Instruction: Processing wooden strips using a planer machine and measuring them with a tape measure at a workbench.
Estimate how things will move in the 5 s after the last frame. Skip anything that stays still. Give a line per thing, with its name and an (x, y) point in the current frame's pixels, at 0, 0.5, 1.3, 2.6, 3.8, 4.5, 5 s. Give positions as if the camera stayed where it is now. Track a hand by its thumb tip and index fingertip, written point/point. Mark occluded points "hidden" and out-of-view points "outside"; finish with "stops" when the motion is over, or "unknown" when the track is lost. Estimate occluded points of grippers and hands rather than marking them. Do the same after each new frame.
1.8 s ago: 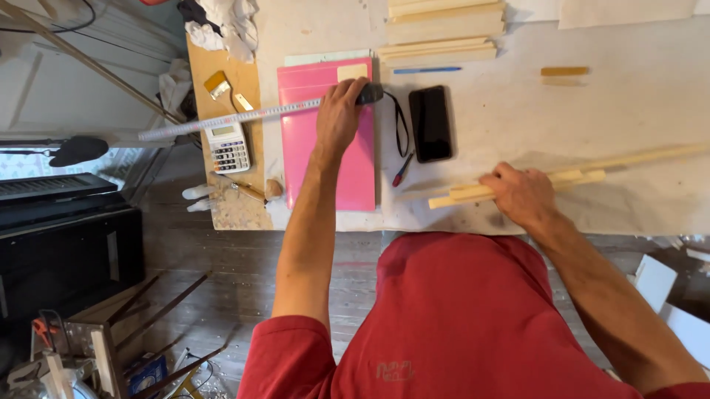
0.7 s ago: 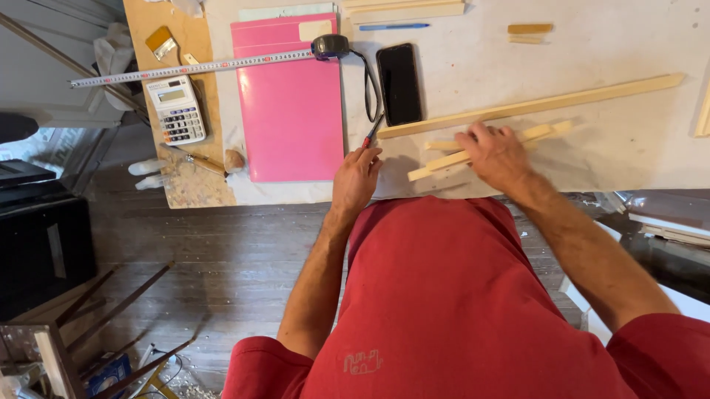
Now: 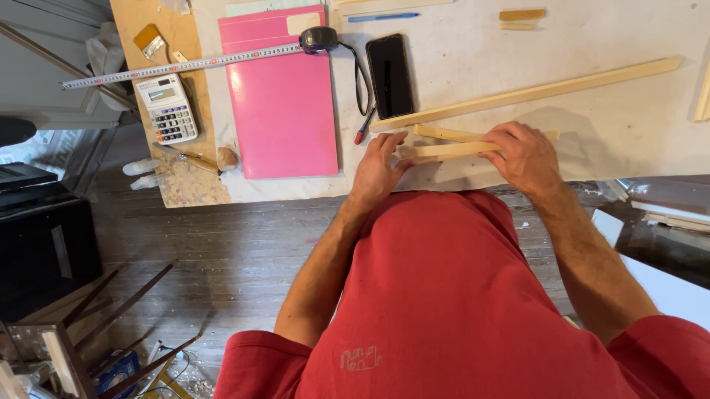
short wooden strip with pencil marking: (472, 147) (435, 133) (415, 125) (411, 124) (445, 142) (340, 215) (222, 354)
left hand: (410, 162)/(405, 136) (380, 148)/(372, 132) (351, 135)/(349, 130) (357, 138)/(355, 122) (377, 153)/(374, 140) (301, 236)/(294, 229) (214, 370)/(198, 367)
right hand: (484, 156)/(486, 140) (499, 134)/(504, 116) (489, 121)/(486, 117) (485, 122)/(479, 114) (498, 128)/(483, 128) (365, 205)/(358, 199) (228, 352)/(218, 351)

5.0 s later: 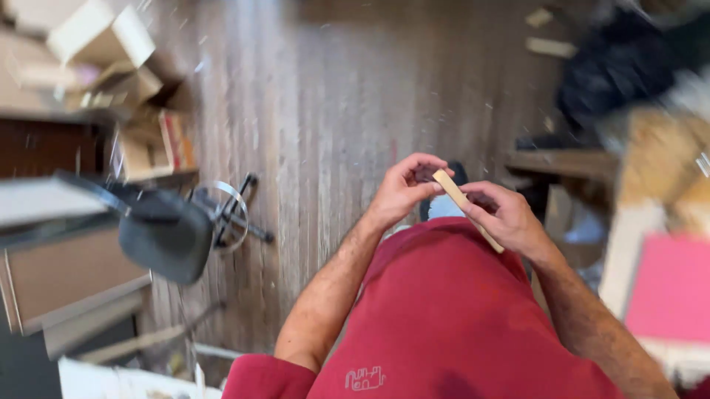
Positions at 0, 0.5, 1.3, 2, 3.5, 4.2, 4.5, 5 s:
short wooden strip with pencil marking: (467, 209) (241, 32) outside outside outside outside stops
left hand: (444, 192)/(445, 165) (228, 49)/(230, 44) outside outside outside outside outside outside
right hand: (462, 210)/(458, 191) (231, 14)/(233, 28) outside outside outside outside outside outside

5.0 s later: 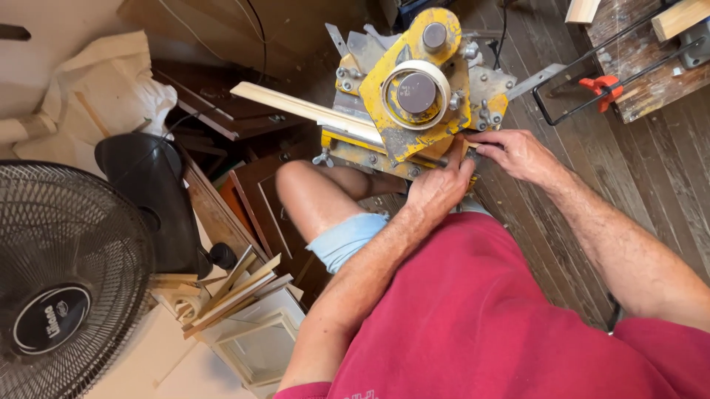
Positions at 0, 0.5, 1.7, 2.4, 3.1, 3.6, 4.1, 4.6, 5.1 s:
short wooden strip with pencil marking: (472, 143) (509, 149) (441, 249) (448, 265) (477, 144) (476, 137) stops
left hand: (460, 172)/(463, 171) (447, 202)/(443, 192) (410, 233)/(411, 213) (403, 240)/(395, 228) (455, 197)/(471, 176) (458, 161)/(466, 146) (459, 164)/(469, 149) (463, 166)/(470, 149) (466, 166)/(471, 147)
right hand: (475, 146)/(465, 138) (504, 159)/(502, 145) (441, 253)/(445, 245) (448, 262)/(446, 265) (496, 151)/(501, 148) (491, 142)/(491, 144) (484, 141)/(494, 146) stops

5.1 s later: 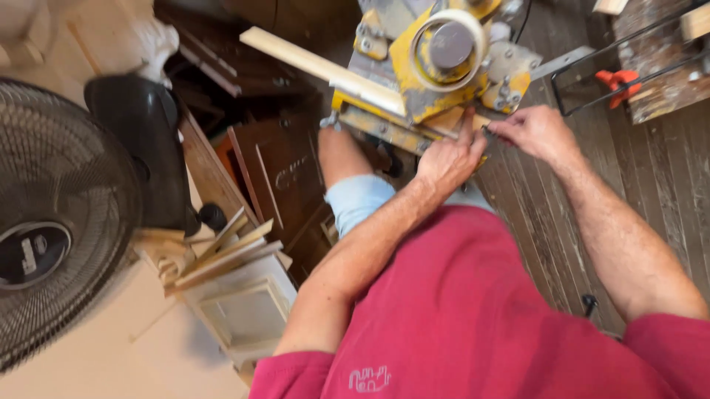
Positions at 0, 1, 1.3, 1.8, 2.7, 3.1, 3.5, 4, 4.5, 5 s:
short wooden strip with pencil marking: (480, 121) (477, 233) (532, 249) outside outside outside outside outside outside outside
left hand: (469, 151)/(476, 133) (455, 233)/(456, 207) (516, 245)/(520, 219) outside outside outside outside outside outside outside
right hand: (490, 128)/(499, 135) (478, 250)/(490, 243) (540, 267)/(553, 267) outside outside outside outside outside outside outside

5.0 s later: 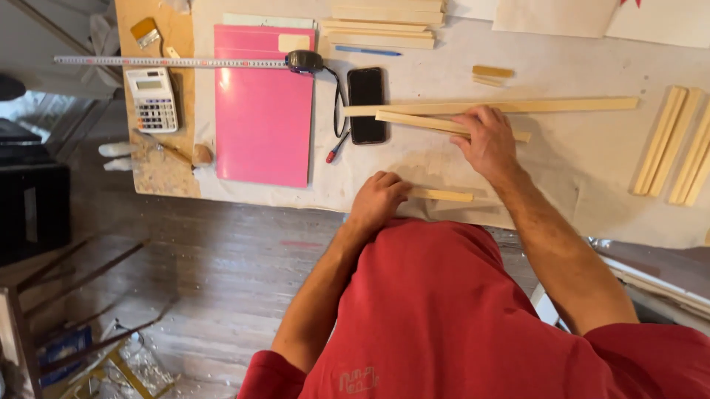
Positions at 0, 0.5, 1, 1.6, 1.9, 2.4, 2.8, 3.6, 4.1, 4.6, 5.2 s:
tape measure: (304, 62) (304, 62) (351, 96) (429, 206) (527, 204) (559, 206) (538, 205) (532, 203) (532, 204) (530, 201) (538, 198)
left hand: (405, 200)/(408, 190) (329, 114)/(317, 83) (352, 115)/(355, 87) (402, 217)/(419, 190) (370, 182)/(363, 184) (361, 167)/(364, 172) (340, 166)/(351, 165) (341, 167)/(342, 168) stops
right hand: (455, 142)/(453, 123) (474, 166)/(477, 151) (444, 181)/(453, 157) (420, 213)/(429, 196) (514, 206)/(524, 193) (553, 209)/(565, 193) (529, 204)/(542, 193) (522, 203)/(546, 187) (522, 203)/(547, 187) (511, 189)/(535, 173) (350, 141)/(353, 146)

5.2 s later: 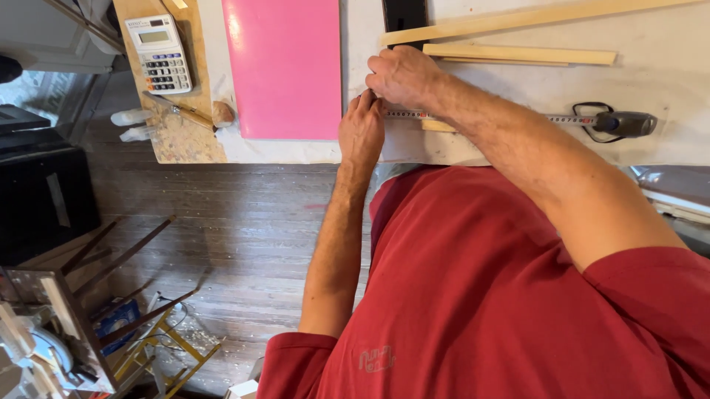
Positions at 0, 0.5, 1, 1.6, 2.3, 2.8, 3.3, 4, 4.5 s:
tape measure: (625, 123) (625, 127) (624, 129) (622, 129) (610, 124) (609, 124) (612, 122) (623, 121) (623, 121)
red and black pen: (372, 93) (388, 55) (553, 150) (517, 160) (633, 121) (634, 119) (633, 117) (557, 128) (544, 135)
right hand: (383, 79)/(387, 85) (402, 64)/(403, 56) (541, 146)/(533, 142) (506, 154)/(496, 151) (581, 124)/(626, 105) (582, 124)/(626, 102) (580, 124)/(626, 101) (550, 125)/(541, 123) (533, 132)/(533, 132)

